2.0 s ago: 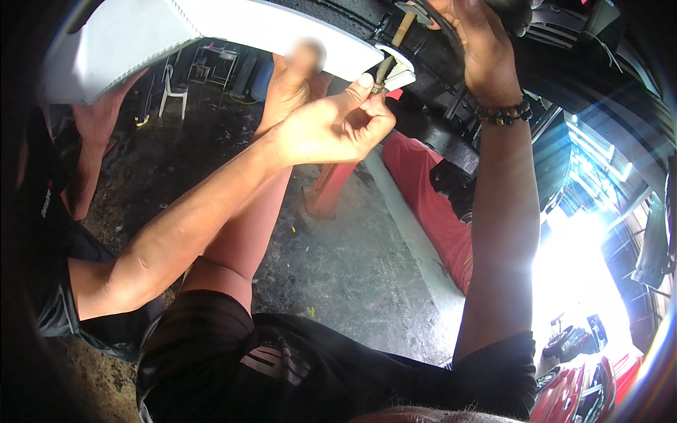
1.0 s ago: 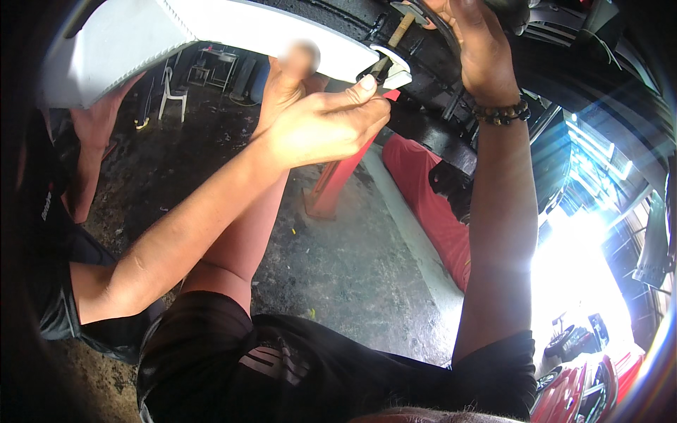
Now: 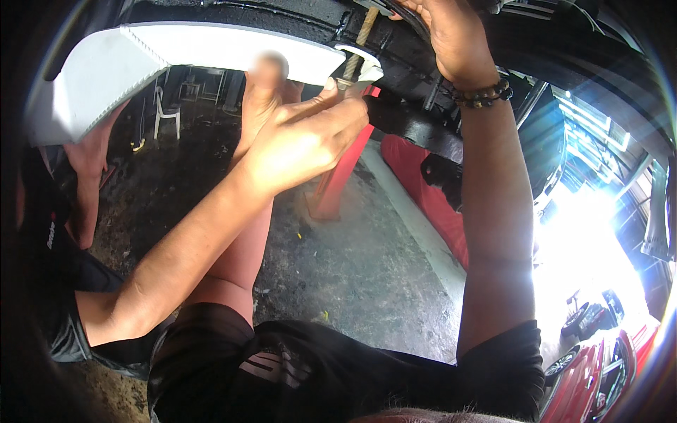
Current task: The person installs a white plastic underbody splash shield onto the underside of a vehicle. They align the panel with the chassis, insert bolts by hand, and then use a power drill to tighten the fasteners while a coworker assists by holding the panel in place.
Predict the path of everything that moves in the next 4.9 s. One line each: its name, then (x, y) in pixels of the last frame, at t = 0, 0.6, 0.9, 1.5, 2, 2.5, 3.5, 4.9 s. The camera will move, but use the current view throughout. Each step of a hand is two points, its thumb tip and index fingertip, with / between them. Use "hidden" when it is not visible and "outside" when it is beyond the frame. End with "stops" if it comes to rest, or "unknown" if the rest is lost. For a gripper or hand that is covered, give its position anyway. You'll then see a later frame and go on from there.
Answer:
left hand: (271, 67)/(326, 102) (260, 69)/(326, 88) (257, 67)/(328, 87) (265, 60)/(334, 94) (275, 64)/(313, 76) (266, 58)/(316, 77) (279, 61)/(342, 96) (319, 85)/(327, 89)
right hand: outside outside outside (380, 57)/outside (372, 51)/outside (370, 48)/outside (392, 76)/outside (389, 76)/(386, 4)

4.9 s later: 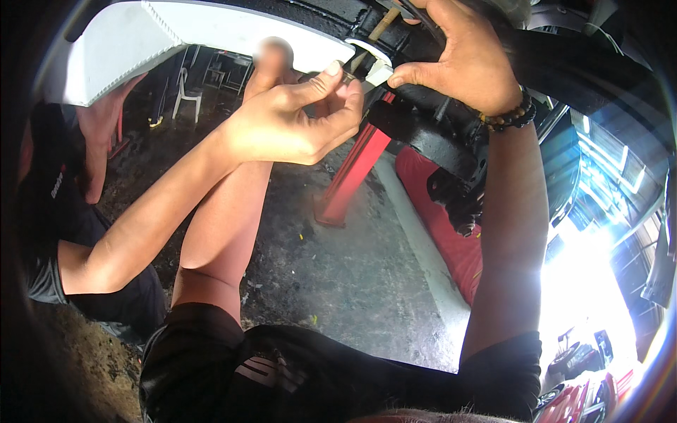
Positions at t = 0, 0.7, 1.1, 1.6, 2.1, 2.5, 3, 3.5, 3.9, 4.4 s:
white underbody splash shield: (180, 26) (178, 30) (170, 25) (174, 30) (168, 28) (170, 34) stops
left hand: (326, 81)/(334, 85) (331, 90)/(339, 82) (324, 96)/(331, 82) (318, 88)/(327, 89) (300, 67)/(309, 74) (297, 44)/(321, 75) (298, 52)/(325, 87) (342, 105)/(351, 118) (327, 77)/(334, 101) (299, 59)/(335, 83)
right hand: (398, 77)/(402, 2) (397, 77)/outside (397, 73)/outside (396, 67)/(400, 2) (382, 50)/outside stops

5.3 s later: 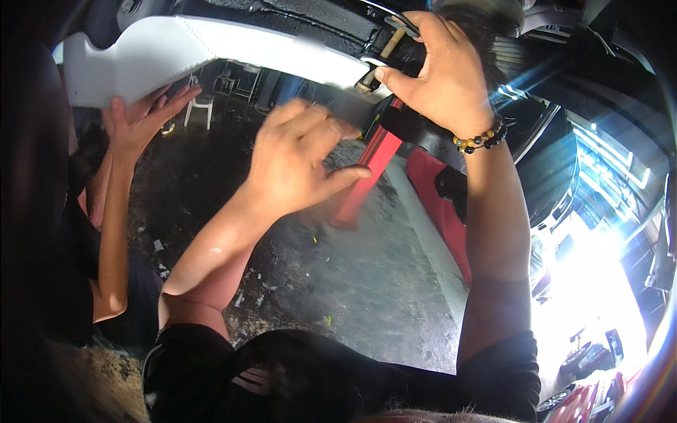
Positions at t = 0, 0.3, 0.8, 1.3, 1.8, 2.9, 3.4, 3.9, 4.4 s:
white underbody splash shield: (206, 42) (197, 42) (269, 46) (283, 39) hidden (244, 48) (238, 47) stops
long rusty bolt: (384, 56) (391, 58) (410, 55) (426, 62) (395, 58) (395, 54) (399, 58) stops
left hand: (363, 168)/(352, 125) (359, 80)/(407, 7) (366, 62)/(429, 10) (358, 59)/(437, 12) unknown
right hand: (390, 70)/(409, 23) (399, 67)/outside (418, 66)/outside (420, 72)/(468, 40) (391, 99)/(352, 81) (377, 90)/(356, 92) (372, 86)/(370, 102) (368, 86)/(380, 100) (381, 86)/(368, 102)

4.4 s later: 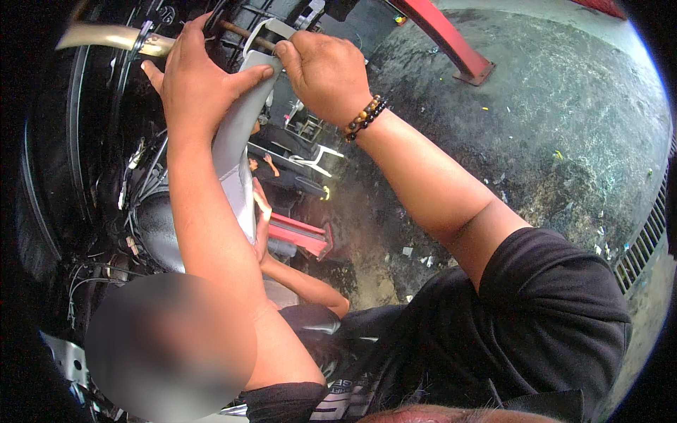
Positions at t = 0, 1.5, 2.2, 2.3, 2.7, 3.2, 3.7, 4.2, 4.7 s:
right hand: (279, 53)/(300, 59) (277, 45)/(288, 59) (274, 51)/(284, 69) (274, 51)/(286, 66) (273, 47)/(288, 59) (276, 51)/(292, 44) (268, 57)/(283, 49) stops

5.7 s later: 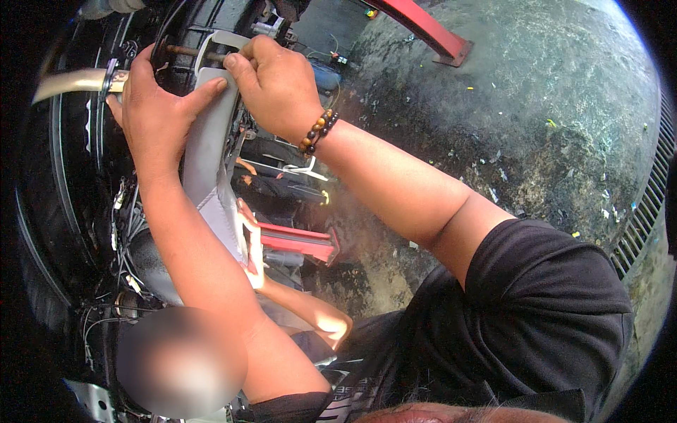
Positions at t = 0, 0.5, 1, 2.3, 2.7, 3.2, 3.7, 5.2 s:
long rusty bolt: (199, 54) (200, 54) (199, 55) (224, 55) (437, 186) (315, 96) (245, 62) (201, 57)
right hand: (233, 64)/(246, 63) (226, 68)/(246, 67) (229, 53)/(231, 90) (234, 65)/(249, 55) (432, 184)/(436, 191) (364, 112)/(344, 92) (287, 85)/(275, 65) (235, 69)/(245, 60)

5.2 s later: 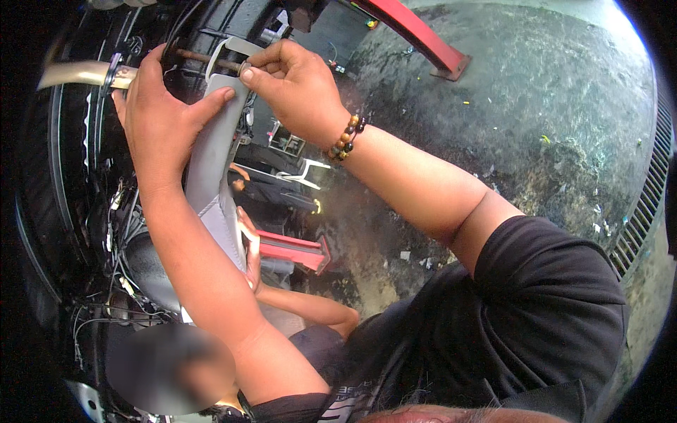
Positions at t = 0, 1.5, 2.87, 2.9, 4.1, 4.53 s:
right hand: (245, 76)/(255, 67) (245, 62)/(247, 94) (246, 81)/(262, 69) (246, 81)/(262, 70) (249, 53)/(246, 80) (250, 59)/(242, 95)

